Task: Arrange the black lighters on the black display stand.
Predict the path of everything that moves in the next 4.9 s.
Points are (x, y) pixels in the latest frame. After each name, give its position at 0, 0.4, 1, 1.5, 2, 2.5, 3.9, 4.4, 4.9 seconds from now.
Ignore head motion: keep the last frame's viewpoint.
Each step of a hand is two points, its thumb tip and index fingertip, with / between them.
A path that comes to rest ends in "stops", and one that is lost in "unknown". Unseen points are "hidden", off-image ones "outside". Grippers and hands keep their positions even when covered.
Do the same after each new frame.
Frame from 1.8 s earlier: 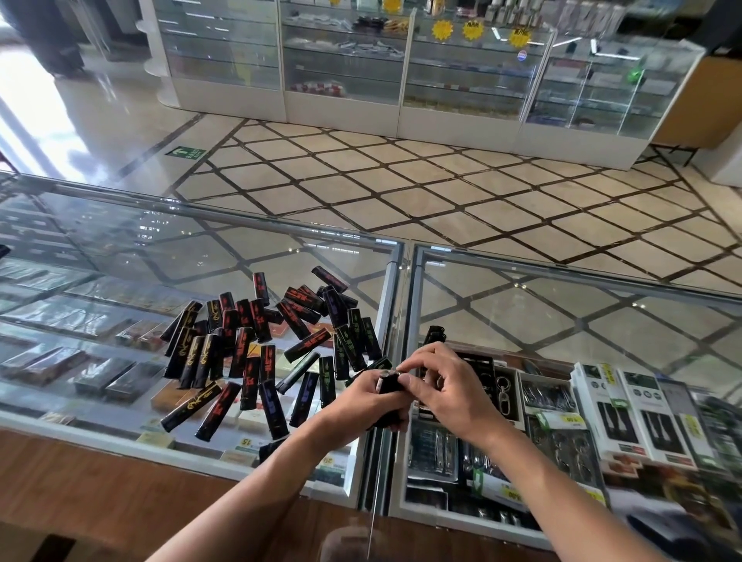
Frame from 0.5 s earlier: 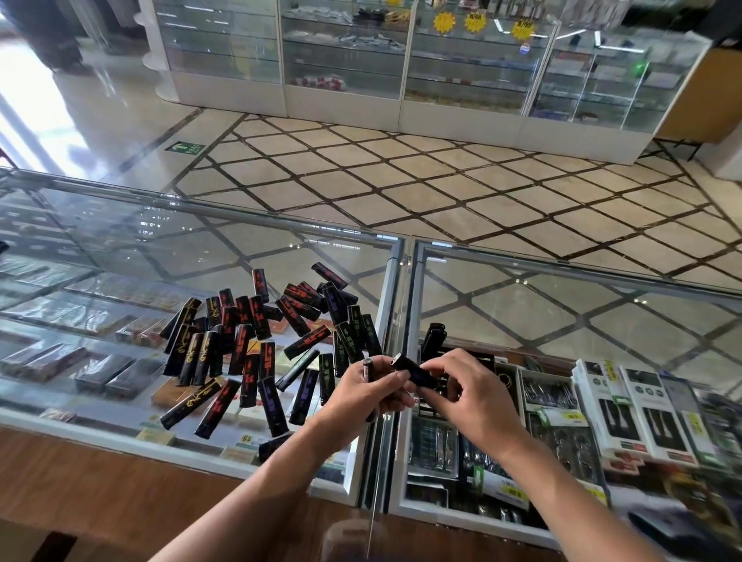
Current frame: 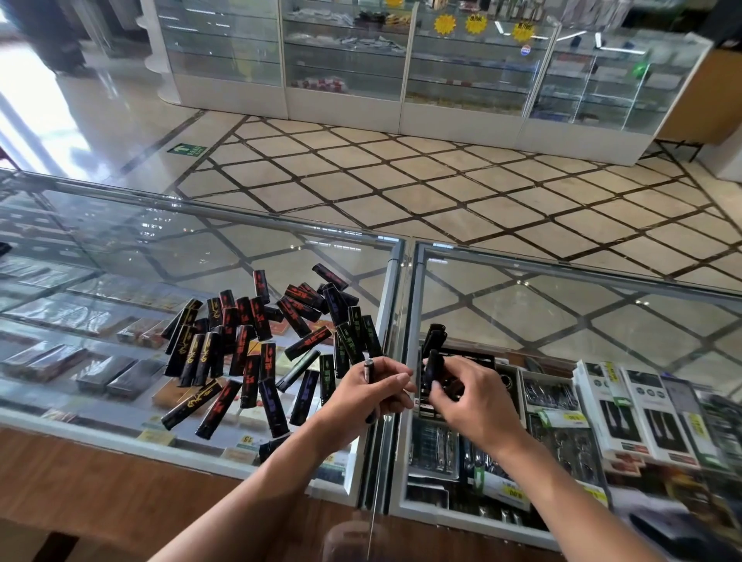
black lighter: (434, 370) (443, 351) (435, 349) (434, 347) (433, 347) (439, 343) stops
black lighter: (371, 388) (368, 388) (368, 387) (369, 387) (367, 389) (373, 389) (392, 368) (460, 346) (463, 346)
left hand: (409, 378)/(410, 375) (407, 375)/(405, 378) (406, 375)/(405, 378) (406, 375)/(406, 378) (407, 375)/(405, 379) (409, 373)/(410, 380) (394, 352)/(422, 384) (422, 407)/(441, 382) (434, 415)/(444, 384)
right hand: (432, 382)/(429, 374) (443, 369)/(451, 352) (437, 362)/(442, 353) (437, 358)/(443, 349) (437, 361)/(442, 355) (427, 364)/(440, 368) (417, 363)/(420, 347) (472, 335)/(480, 309) (469, 340)/(470, 329)

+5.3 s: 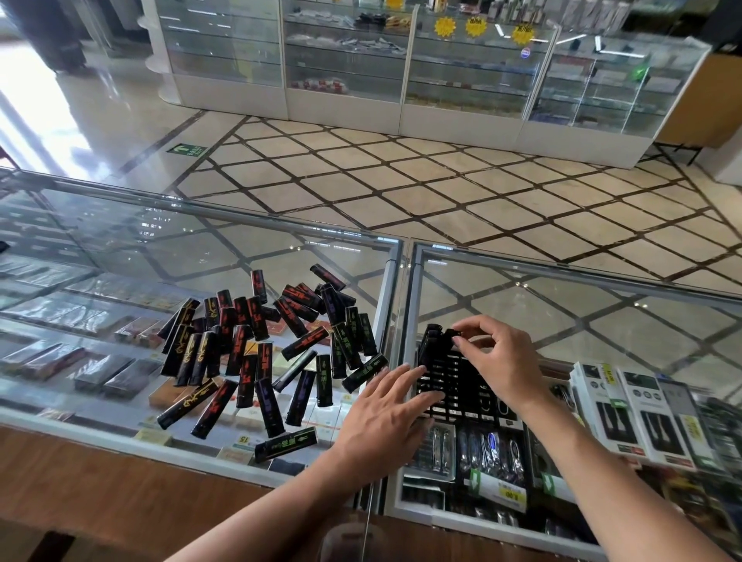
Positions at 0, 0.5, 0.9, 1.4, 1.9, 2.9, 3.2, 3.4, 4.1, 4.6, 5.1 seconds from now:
black lighter: (445, 344) (452, 322) stops
black slotted display stand: (450, 388) (450, 388) (457, 364) stops
black lighter with green print: (368, 334) (368, 334) (368, 334) (382, 347) (396, 359) (410, 363) (413, 362) (416, 364) (411, 360) (403, 354) (395, 346)
black lighter with green print: (352, 328) (352, 328) (352, 328) (369, 341) (386, 354) (397, 356) (405, 351) hidden hidden hidden hidden
black lighter with green print: (347, 345) (347, 345) (347, 345) hidden hidden (379, 365) hidden hidden hidden hidden hidden
black lighter with green print: (339, 357) (339, 357) (339, 357) hidden hidden (363, 365) hidden hidden hidden hidden hidden
black lighter with green print: (365, 373) (365, 373) (365, 373) (371, 385) (376, 395) (364, 401) stops
black lighter with blue print: (334, 307) (334, 307) (334, 307) (334, 303) hidden hidden (343, 331) stops
left hand: (431, 415)/(442, 384) (431, 414)/(442, 383) (436, 385)/(452, 357) (389, 345)/(378, 310) (378, 344)/(388, 316) (377, 329)/(365, 322) (426, 359)/(390, 320) (426, 360)/(404, 322) (417, 378)/(415, 342) (385, 361)/(400, 335) (394, 356)/(401, 341)
right hand: (455, 341)/(454, 331) (461, 372)/(469, 338) (462, 377)/(466, 352) (465, 370)/(467, 350) stops

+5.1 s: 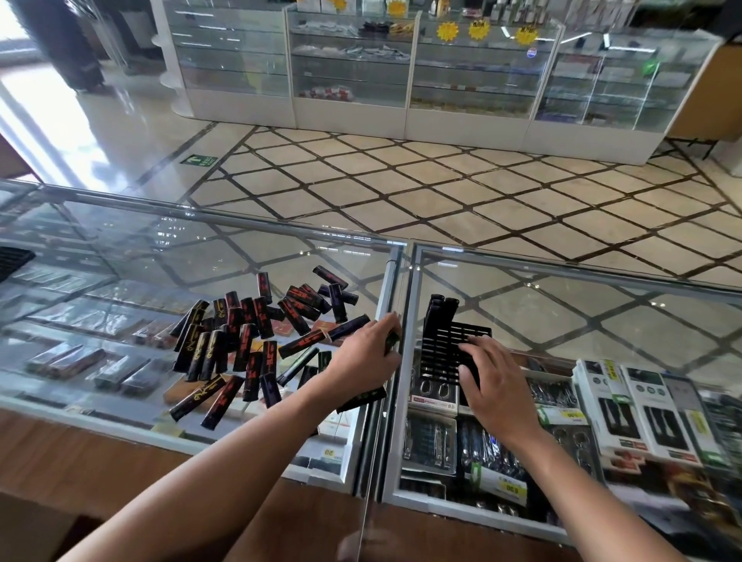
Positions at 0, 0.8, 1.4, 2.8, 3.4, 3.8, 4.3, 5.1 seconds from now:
black lighter with green print: (392, 342) (399, 391) (407, 393) (434, 377) (445, 354) (463, 344) (453, 326) (446, 325)
left hand: (391, 351)/(397, 338) (417, 393)/(411, 387) (419, 388)/(419, 373) (437, 375)/(432, 380) (426, 372)/(430, 375) stops
right hand: (466, 365)/(464, 347) (464, 379)/(461, 357) (432, 403)/(434, 378) (436, 379)/(432, 360) (443, 365)/(446, 363) (454, 361)/(462, 356) (453, 334)/(455, 329) (448, 340)/(452, 339)

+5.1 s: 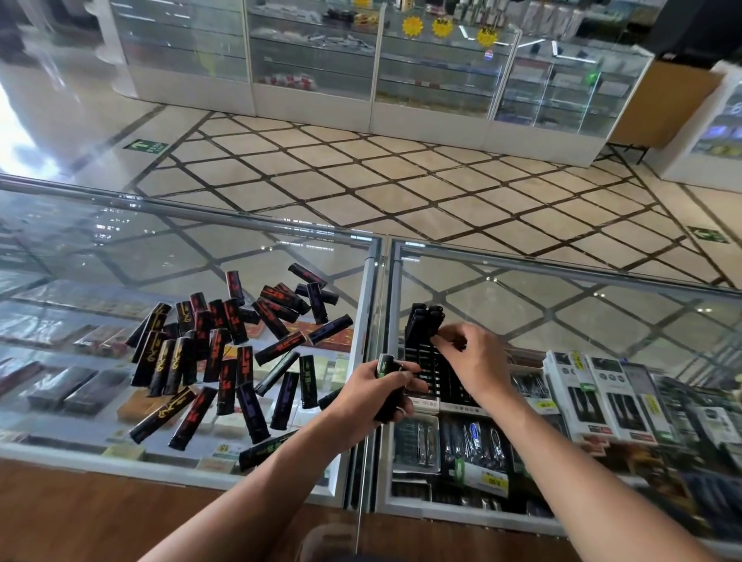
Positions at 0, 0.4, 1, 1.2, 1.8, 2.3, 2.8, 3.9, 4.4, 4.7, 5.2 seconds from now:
black lighter with green print: (393, 387) (399, 384) (423, 361) (424, 360) (438, 360) (439, 339) (439, 330) (440, 332) (433, 329) stops
left hand: (410, 376)/(415, 373) (414, 374)/(424, 366) (410, 375)/(422, 370) (411, 376)/(422, 372) (408, 364)/(419, 370) (410, 369)/(419, 371) (407, 369)/(417, 371) (406, 370)/(417, 371) (407, 370)/(417, 370) (407, 373)/(416, 368) (419, 381)/(423, 360)
right hand: (433, 339)/(437, 337) (420, 361)/(415, 362) (438, 338)/(432, 343) (443, 350)/(432, 328) (436, 372)/(433, 350) (441, 358)/(443, 347) (433, 345)/(439, 337) (434, 344)/(440, 343) (432, 341)/(435, 340) (437, 342)/(452, 349) (399, 367)/(400, 374)

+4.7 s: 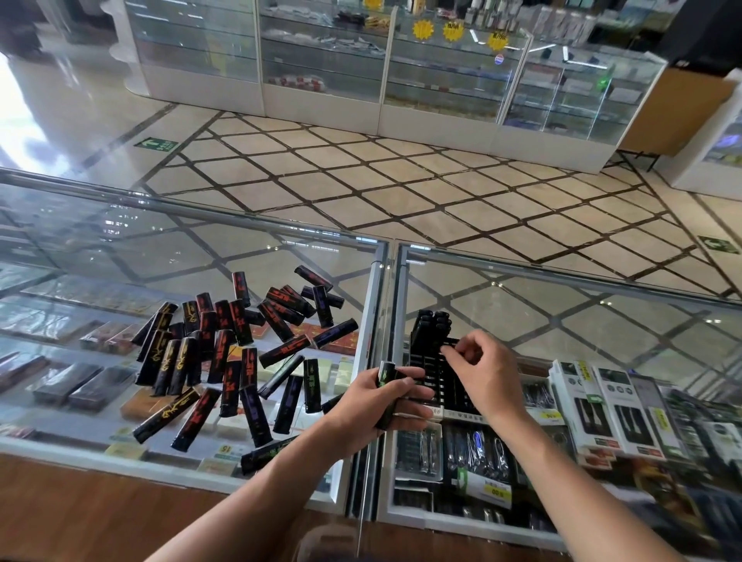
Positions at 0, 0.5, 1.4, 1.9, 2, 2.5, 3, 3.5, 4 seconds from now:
black lighter with green print: (387, 394) (392, 388) (418, 376) (437, 358) (441, 355) (442, 344) (441, 347) (440, 341) (441, 337)
left hand: (412, 380)/(422, 375) (424, 389)/(429, 367) (423, 397)/(427, 390) (417, 391)/(424, 380) (416, 390)/(424, 381) (416, 390)/(420, 391) (417, 391)/(420, 391) (417, 392)/(421, 392) (421, 398)/(424, 401)
right hand: (443, 349)/(458, 357) (404, 373)/(405, 381) (437, 376)/(426, 357) (440, 372)/(441, 365) (441, 368)/(445, 364) (441, 355)/(446, 348) (444, 356)/(447, 350) (440, 353)/(446, 351) (410, 368)/(413, 372)

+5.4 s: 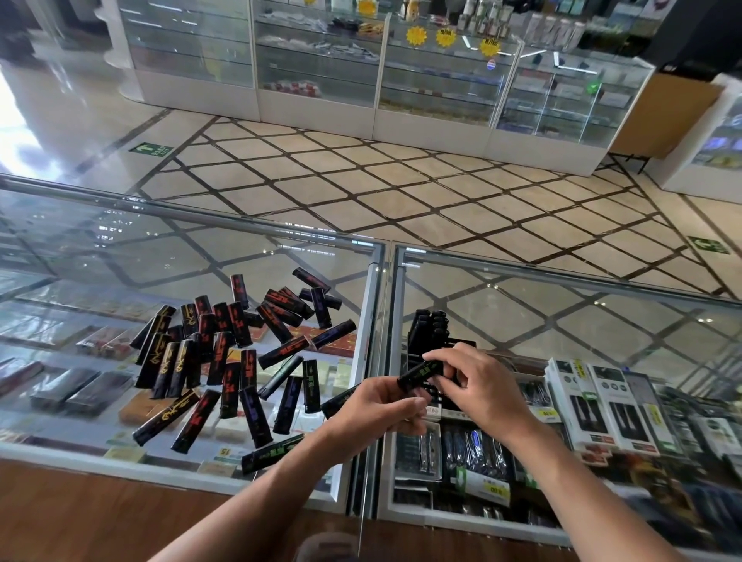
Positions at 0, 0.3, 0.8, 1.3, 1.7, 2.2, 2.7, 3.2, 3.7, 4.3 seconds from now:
black lighter with green print: (420, 374) (432, 366) (448, 360) (448, 354) (440, 353) (439, 351) stops
black lighter with green print: (342, 401) (342, 401) (342, 401) (342, 401) (342, 401) (342, 401) (342, 401) (342, 401) (351, 403) (361, 405)
left hand: (424, 403)/(427, 402) (423, 405)/(430, 402) (408, 403)/(418, 371) (414, 404)/(422, 366) (415, 405)/(421, 367) (415, 406)/(421, 367) (413, 403)/(422, 368) (410, 404)/(421, 368) (384, 406)/(396, 368) (355, 405)/(354, 366)
right hand: (433, 381)/(423, 355) (432, 380)/(436, 358) (435, 375)/(458, 369) (441, 362)/(448, 362) (438, 359)/(447, 352) (436, 362)/(443, 359) (435, 360)/(445, 361) (439, 389)/(446, 373) (444, 400)/(442, 381) (444, 399)/(443, 381)

